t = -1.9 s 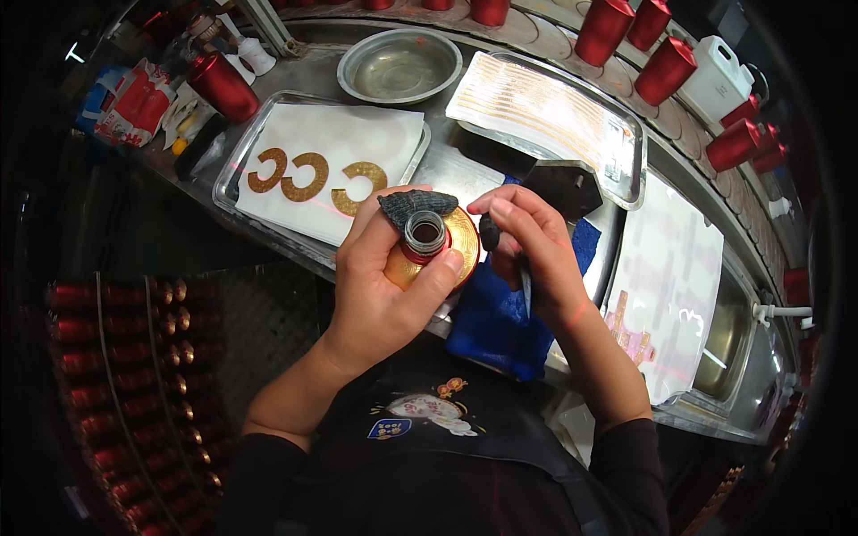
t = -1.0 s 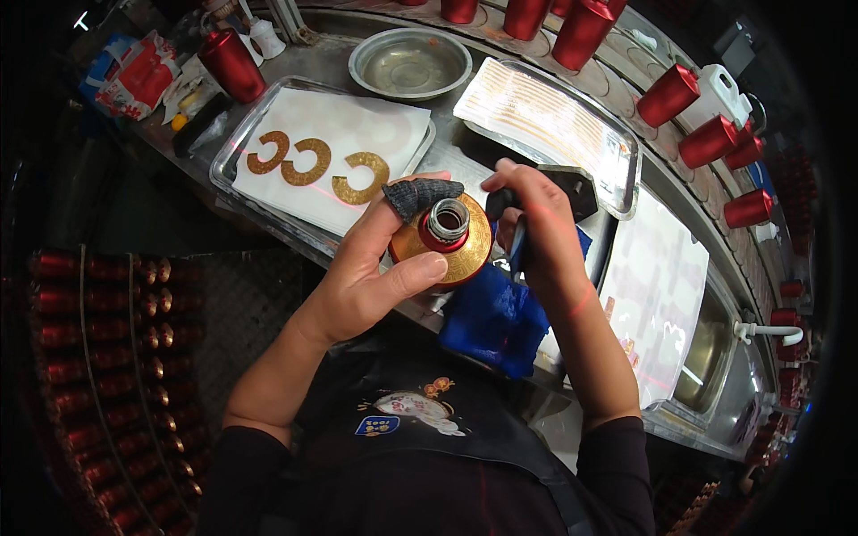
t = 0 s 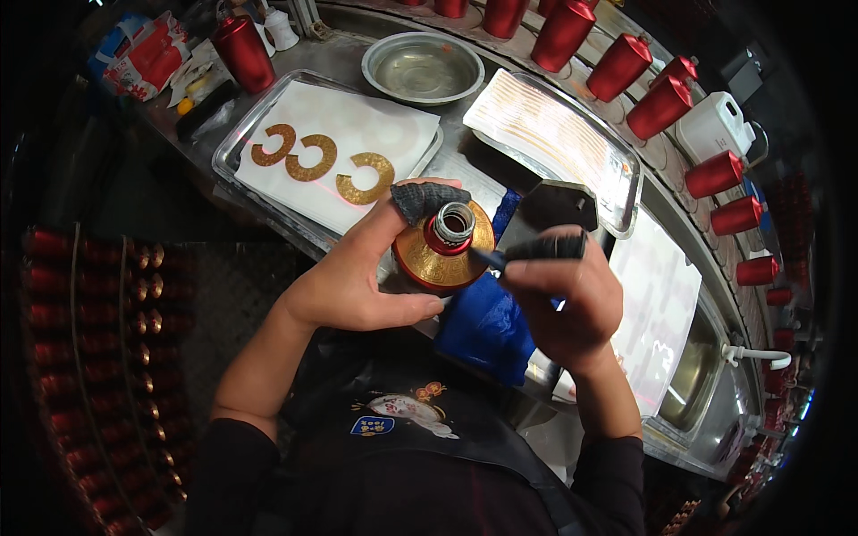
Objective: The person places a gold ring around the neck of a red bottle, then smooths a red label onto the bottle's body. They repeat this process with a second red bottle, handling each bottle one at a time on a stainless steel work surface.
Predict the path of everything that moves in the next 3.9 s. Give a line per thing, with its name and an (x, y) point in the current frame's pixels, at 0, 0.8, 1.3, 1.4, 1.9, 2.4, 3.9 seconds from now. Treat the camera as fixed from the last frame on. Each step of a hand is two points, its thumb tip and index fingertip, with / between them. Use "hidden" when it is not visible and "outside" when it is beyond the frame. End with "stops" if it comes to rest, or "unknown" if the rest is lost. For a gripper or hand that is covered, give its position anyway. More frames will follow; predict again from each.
red bottle with gold shoulder ring: (441, 249) (445, 232) (447, 222) (444, 218) (441, 218) (454, 216) (437, 203)
dark blue plastic squeegee: (501, 261) (456, 253) (430, 276) (467, 261) (460, 240) (446, 238) (430, 245)
left hand: (436, 295)/(452, 190) (466, 255)/(434, 192) (477, 246)/(427, 182) (476, 253)/(429, 173) (434, 258)/(437, 177) (467, 269)/(451, 171) (454, 238)/(413, 171)
right hand: (505, 273)/(514, 261) (478, 281)/(467, 262) (458, 296)/(445, 283) (479, 276)/(481, 263) (471, 263)/(473, 258) (465, 263)/(452, 250) (429, 285)/(413, 266)

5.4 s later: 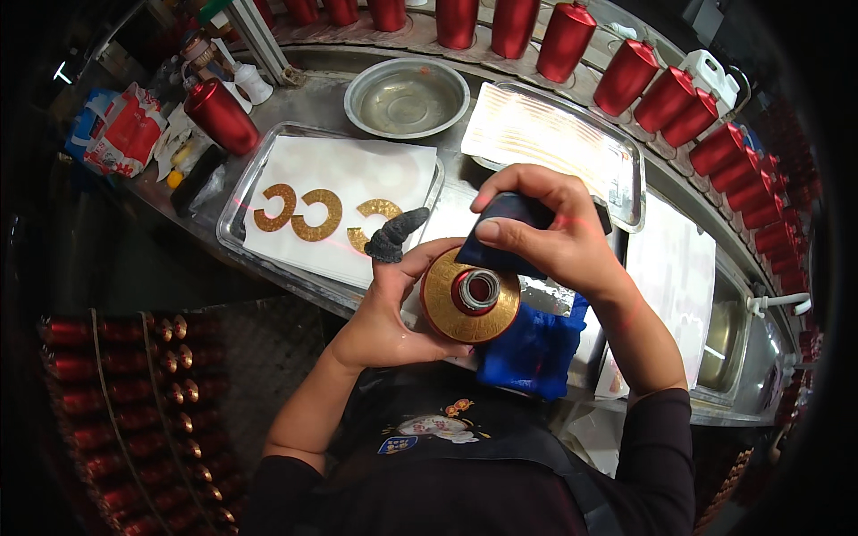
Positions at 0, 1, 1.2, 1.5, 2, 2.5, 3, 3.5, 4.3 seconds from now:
red bottle with gold shoulder ring: (469, 296) (461, 259) (455, 241) (471, 300) (469, 286) (570, 375) (573, 364) (567, 340) (562, 340)
dark blue plastic squeegee: (503, 237) (522, 263) (465, 307) (467, 357) (491, 327) hidden hidden hidden hidden
left hand: (467, 357)/(462, 241) (499, 319)/(453, 226) (501, 289)/(436, 208) (493, 330)/(465, 259) (491, 327)/(450, 259) (598, 355)/(549, 277) (592, 341)/(552, 285) (582, 355)/(527, 295) (550, 313)/(507, 264)
right hand: (481, 242)/(482, 210) (532, 282)/(527, 271) (485, 324)/(476, 314) (491, 351)/(473, 349) (507, 341)/(505, 335) (550, 447)/(592, 365) (550, 427)/(588, 369) (543, 410)/(582, 352) (543, 433)/(578, 371)

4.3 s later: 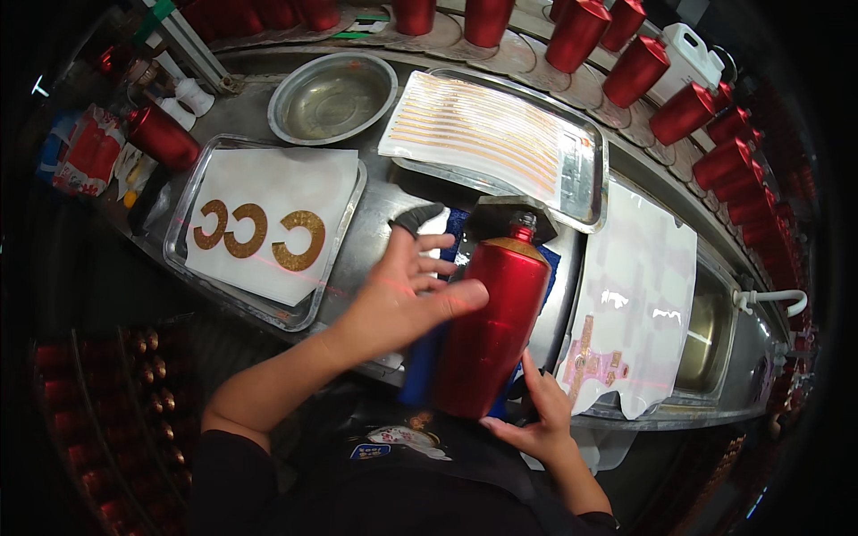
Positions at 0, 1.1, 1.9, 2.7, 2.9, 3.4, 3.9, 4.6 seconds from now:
thin gold decal strip: hidden (622, 215) (478, 382) (481, 371) (477, 372) (487, 377) (484, 377) (478, 372)
left hand: (477, 290)/(435, 230) (616, 192)/(625, 151) (447, 372)/(430, 353) (446, 365)/(444, 296) (448, 376)/(432, 283) (461, 371)/(441, 292) (454, 361)/(435, 277) (440, 356)/(432, 286)
right hand: (488, 418)/(524, 352) (595, 224)/(588, 165) (504, 390)/(512, 395) (517, 378)/(520, 384) (514, 383)/(517, 388) stops

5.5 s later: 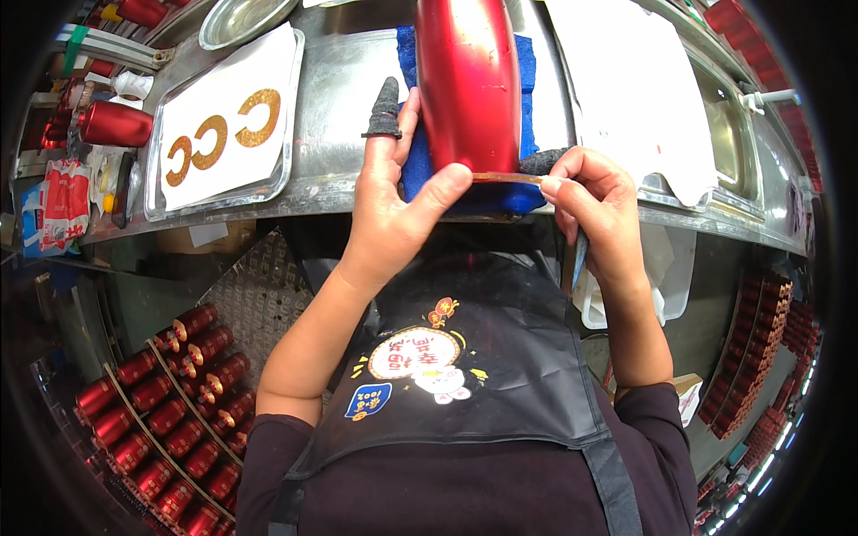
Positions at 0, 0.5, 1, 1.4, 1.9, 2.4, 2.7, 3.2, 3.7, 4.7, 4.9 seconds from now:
dark blue plastic squeegee: (578, 259) (576, 251) (572, 250) (570, 246) (563, 238) (578, 260) (572, 257) (562, 251) (581, 258) (573, 254) (572, 251)
thin gold decal strip: (504, 177) (495, 175) (495, 174) (505, 174) (491, 173) (486, 181) (496, 179) (492, 178) (490, 181) (482, 183) (493, 181)
left hand: (461, 170)/(405, 93) (421, 179)/(393, 112) (431, 212)/(441, 176) (434, 209)/(465, 172) (472, 190)/(499, 161) (441, 224)/(432, 176) (443, 216)/(454, 181) (479, 186)/(486, 135) (440, 218)/(440, 179) (435, 214)/(436, 177) (445, 203)/(460, 173)
right hand: (545, 180)/(551, 189) (542, 175)/(550, 186) (539, 173)/(548, 183) (537, 171)/(546, 181) (527, 174)/(535, 182) (534, 187)/(544, 194) (532, 182)/(543, 188) (520, 183)/(529, 187) (539, 188)/(549, 194) (527, 186)/(533, 191) (528, 184)/(532, 191)

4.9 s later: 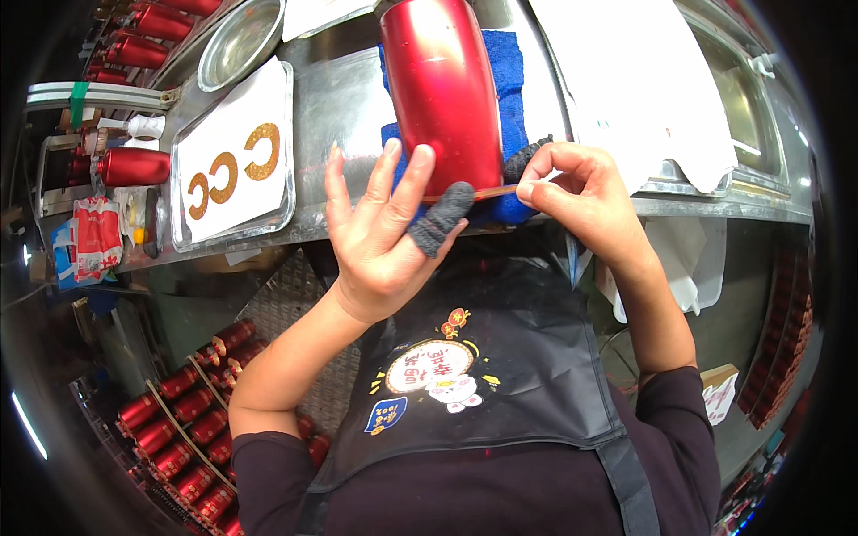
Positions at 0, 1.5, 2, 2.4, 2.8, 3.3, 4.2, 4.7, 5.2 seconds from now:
dark blue plastic squeegee: (575, 259) (561, 266) (571, 262) (558, 263) (570, 272) (557, 257) (559, 259) (547, 265) (550, 263)
thin gold decal strip: (487, 193) (462, 197) (480, 194) (461, 197) (467, 199) (458, 196) (449, 197) (450, 199) (464, 195)
left hand: (443, 219)/(449, 190) (454, 214)/(428, 153) (442, 226)/(445, 198) (458, 206)/(440, 147) (427, 238)/(414, 198) (461, 208)/(474, 179) (455, 215)/(470, 187) (433, 228)/(410, 180) (434, 228)/(437, 204)
right hand: (523, 193)/(530, 198) (511, 199)/(520, 203) (520, 193)/(530, 198) (505, 194)/(516, 200) (515, 198)/(526, 204) (505, 190)/(516, 196) (508, 190)/(515, 195) (493, 192)/(504, 198) (499, 193)/(509, 197)

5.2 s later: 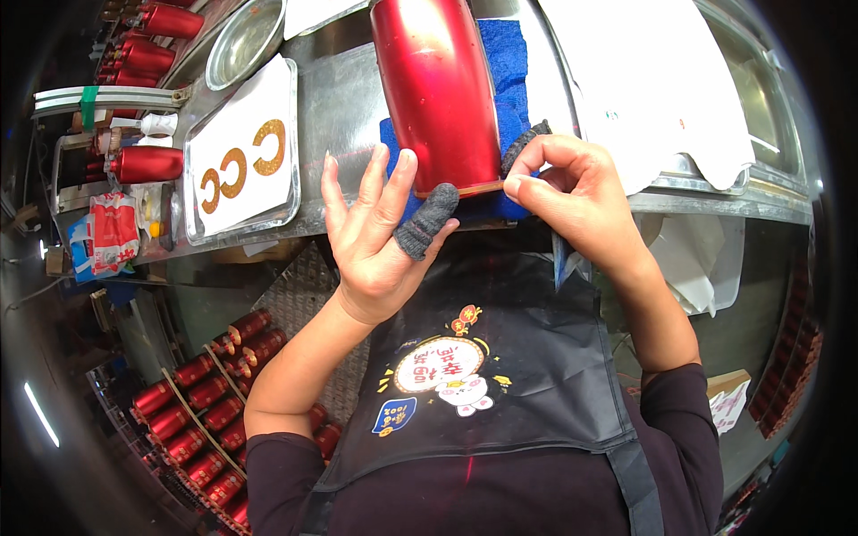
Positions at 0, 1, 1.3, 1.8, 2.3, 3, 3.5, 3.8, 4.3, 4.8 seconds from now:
red bottle with gold shoulder ring: (436, 94) (435, 92) (433, 95) (433, 92) (434, 94) (434, 91) (434, 91) (435, 81) (435, 76) (444, 85)
dark blue plastic squeegee: (562, 261) (511, 279) (527, 277) (528, 274) (522, 274) (514, 270) (525, 261) (540, 262) (519, 306) hidden
thin gold decal strip: (475, 189) (451, 198) (468, 196) (471, 195) (472, 194) (456, 189) (446, 186) (452, 185) (461, 184) (470, 182)
left hand: (445, 222)/(446, 198) (442, 194)/(408, 126) (444, 193)/(409, 130) (453, 191)/(413, 129) (454, 191)/(425, 139) (445, 240)/(430, 198) (459, 227)/(452, 197) (490, 213)/(471, 197) (468, 170)/(468, 99) (462, 192)/(426, 125)
right hand: (510, 187)/(520, 191) (471, 181)/(507, 156) (494, 186)/(503, 156) (482, 186)/(505, 151) (480, 186)/(505, 154) (475, 179)/(504, 144) (502, 176)/(503, 144) (529, 181)/(515, 142) (510, 231)/(498, 199) (528, 223)/(518, 192)

